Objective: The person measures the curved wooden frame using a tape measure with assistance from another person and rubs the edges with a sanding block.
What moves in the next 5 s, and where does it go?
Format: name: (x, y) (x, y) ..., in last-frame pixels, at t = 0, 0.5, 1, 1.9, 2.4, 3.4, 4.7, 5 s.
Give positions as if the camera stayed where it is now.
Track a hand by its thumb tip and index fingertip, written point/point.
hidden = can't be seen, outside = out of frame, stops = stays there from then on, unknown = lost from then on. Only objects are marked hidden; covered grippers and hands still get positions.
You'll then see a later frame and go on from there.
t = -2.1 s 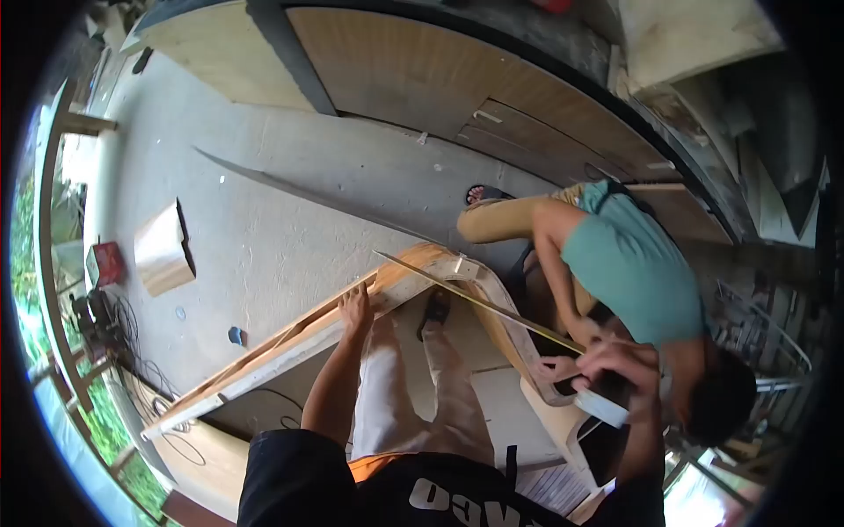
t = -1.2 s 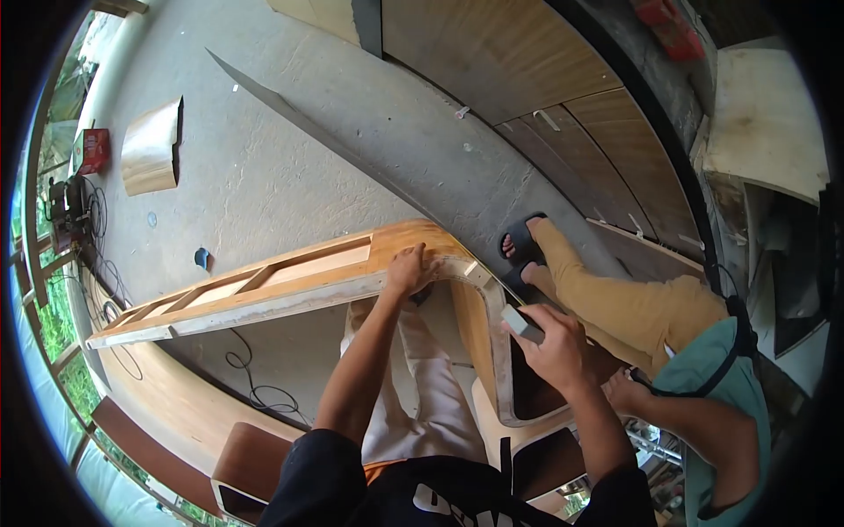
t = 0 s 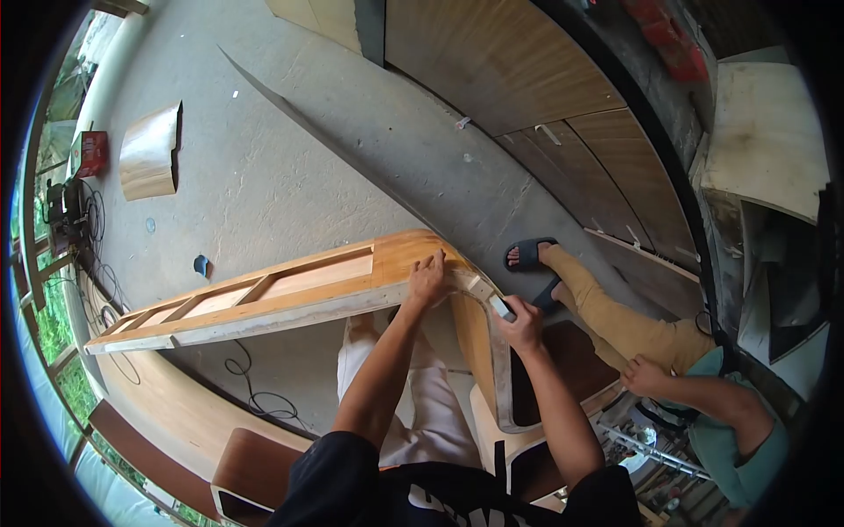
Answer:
try square with yellow blade and grey handle: (498, 303) (529, 325) (521, 331) (507, 308) (484, 308) (482, 305) (427, 210) (424, 214)
long brown wood-grain laminate sheet: (402, 204) (402, 204) (402, 204) (402, 204) (402, 204) (402, 204) (402, 204) (367, 161)
left hand: (455, 287)/(440, 251) (460, 297)/(453, 246) (460, 297)/(456, 246) (458, 299)/(455, 246) (457, 298)/(452, 253) (514, 299)/(507, 311) (415, 248)/(404, 234) (413, 184)/(395, 190)
right hand: (496, 308)/(503, 301) (523, 334)/(532, 328) (514, 334)/(526, 330) (503, 309)/(510, 306) (491, 318)/(495, 301) (456, 304)/(463, 281) (432, 223)/(436, 204) (429, 223)/(434, 206)

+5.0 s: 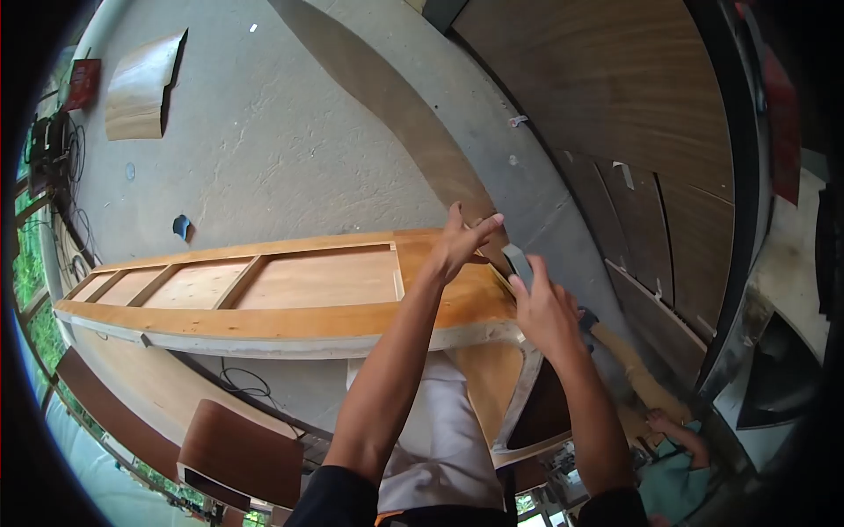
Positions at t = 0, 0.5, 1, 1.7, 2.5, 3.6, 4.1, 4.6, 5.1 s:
try square with yellow blade and grey handle: (514, 266) (524, 267) (528, 266) (602, 393) (591, 368) (589, 332) (522, 286) (612, 338) (624, 356)
long brown wood-grain laminate sheet: (442, 165) (466, 156) (468, 149) (465, 152) (467, 153) (466, 149) (465, 151) (474, 150) (478, 150)
left hand: (498, 213)/(457, 202) (522, 209)/(493, 198) (525, 199)/(498, 190) (523, 200)/(491, 192) (523, 201)/(473, 185) (525, 199)/(493, 193) (520, 204)/(492, 197) (527, 203)/(500, 198) (529, 197)/(497, 195)
right hand: (520, 280)/(529, 258) (527, 286)/(537, 270) (527, 286)/(537, 266) (626, 411)/(642, 374) (599, 382)/(616, 339) (586, 341)/(602, 301) (525, 300)/(532, 272) (615, 363)/(626, 319) (626, 363)/(643, 320)

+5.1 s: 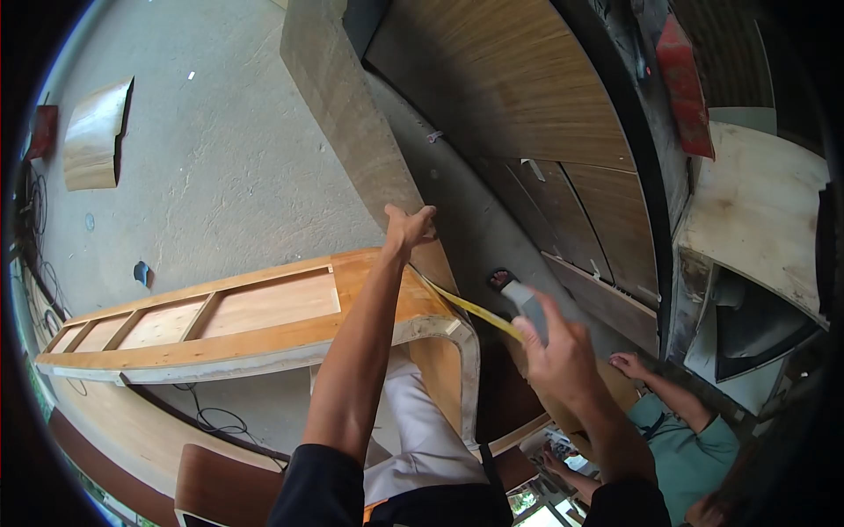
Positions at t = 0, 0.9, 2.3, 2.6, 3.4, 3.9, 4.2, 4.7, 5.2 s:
try square with yellow blade and grey handle: (514, 323) (542, 359) (548, 379) (526, 372) (502, 333) (544, 358) (535, 357) (524, 360) (501, 359)
long brown wood-grain laminate sheet: (381, 171) (397, 197) (369, 207) (381, 202) (390, 179) (388, 181) (390, 181) (392, 179) (379, 179)
left hand: (430, 205)/(404, 208) (419, 231)/(400, 236) (429, 229)/(381, 221) (425, 229)/(406, 224) (440, 218)/(421, 209) (439, 220)/(416, 213) (442, 219)/(419, 211) (440, 220)/(418, 214) (432, 224)/(412, 221)
right hand: (520, 330)/(524, 289) (567, 363)/(572, 333) (578, 407)/(596, 371) (526, 407)/(534, 375) (498, 346)/(510, 326) (545, 378)/(560, 339) (534, 379)/(548, 350) (515, 386)/(526, 351) (502, 382)/(514, 354)

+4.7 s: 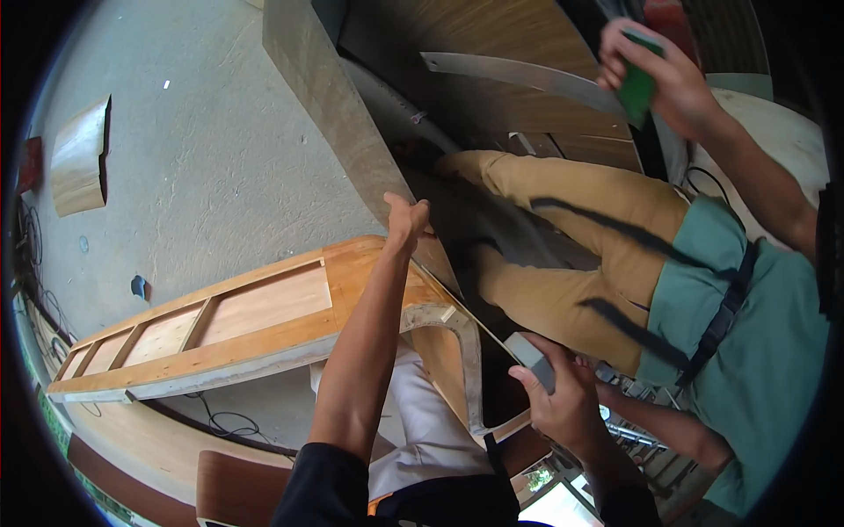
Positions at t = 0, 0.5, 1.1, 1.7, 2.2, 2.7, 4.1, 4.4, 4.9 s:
try square with yellow blade and grey handle: (517, 353) (494, 351) (479, 323) (472, 335) (463, 295) (474, 283) (521, 309) (505, 308) (530, 391)
long brown wood-grain laminate sheet: (372, 165) (358, 166) (355, 179) (357, 186) (379, 201) (372, 192) (375, 195) stops
left hand: (425, 203)/(402, 198) (417, 208)/(396, 206) (412, 209)/(390, 211) (413, 210)/(390, 215) (431, 231)/(415, 224) (428, 231)/(409, 223) stops
right hand: (509, 381)/(519, 343) (497, 375)/(507, 346) (482, 342)/(489, 310) (477, 346)/(482, 312) (478, 318)/(480, 286) (479, 306)/(486, 280) (523, 323)/(532, 294) (510, 321)/(518, 283) (525, 419)/(532, 361)

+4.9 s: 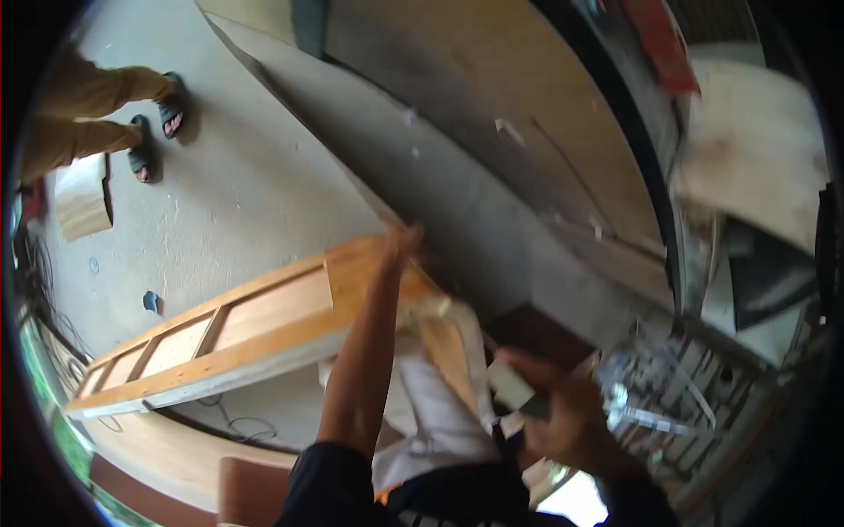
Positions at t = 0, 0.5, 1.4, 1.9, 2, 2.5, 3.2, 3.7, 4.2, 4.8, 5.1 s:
try square with yellow blade and grey handle: (508, 382) (393, 263) hidden hidden hidden (414, 258) (407, 297) (512, 389) (514, 425) (525, 381) (516, 369)
long brown wood-grain laminate sheet: (369, 198) (356, 172) (347, 146) (350, 145) (352, 146) (370, 174) (407, 239) stops
left hand: (419, 229)/(402, 226) (406, 206)/(389, 210) (399, 172)/(374, 170) (393, 176)/(382, 173) (395, 178)/(375, 173) (409, 165)/(395, 165) (337, 214)/(335, 199) (450, 303)/(419, 283) (470, 338)/(439, 304) (447, 254)/(415, 245) (441, 239)/(423, 245)
right hand: (508, 410)/(504, 352) (414, 277)/(409, 256) (365, 212)/(373, 206) (371, 232)/(376, 220) (362, 242)/(369, 236) (362, 240)/(365, 225) (424, 316)/(417, 292) (536, 470)/(547, 430) (479, 395)/(483, 353) (533, 414)/(537, 384) (526, 395)/(522, 370)

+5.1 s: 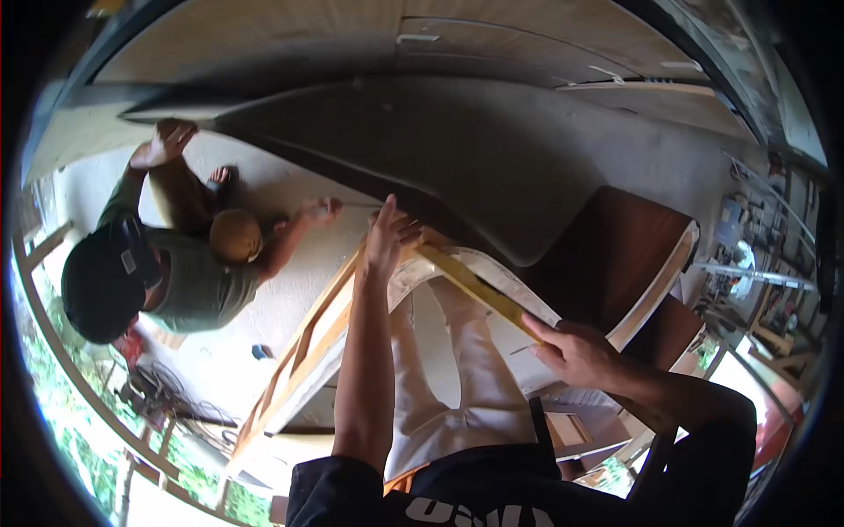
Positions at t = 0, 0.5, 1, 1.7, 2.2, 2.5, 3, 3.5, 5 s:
try square with yellow blade and grey handle: (517, 318) (565, 358) (577, 356) (393, 384) (497, 373) (515, 335) (505, 301) (496, 272) (418, 290)
left hand: (389, 200)/(395, 207) (399, 213)/(387, 210) outside/(420, 397) (233, 408)/(262, 270) (458, 270)/(411, 235) (455, 265)/(410, 229) (461, 265)/(420, 226) (434, 268)/(397, 233) (375, 246)/(366, 226)
right hand: (537, 350)/(528, 316) (486, 307)/(492, 288) (459, 293)/(481, 282) (447, 434)/(411, 330) (496, 431)/(477, 408) (498, 388)/(498, 384) (487, 339)/(485, 329) (461, 311)/(463, 277) (350, 328)/(352, 327)

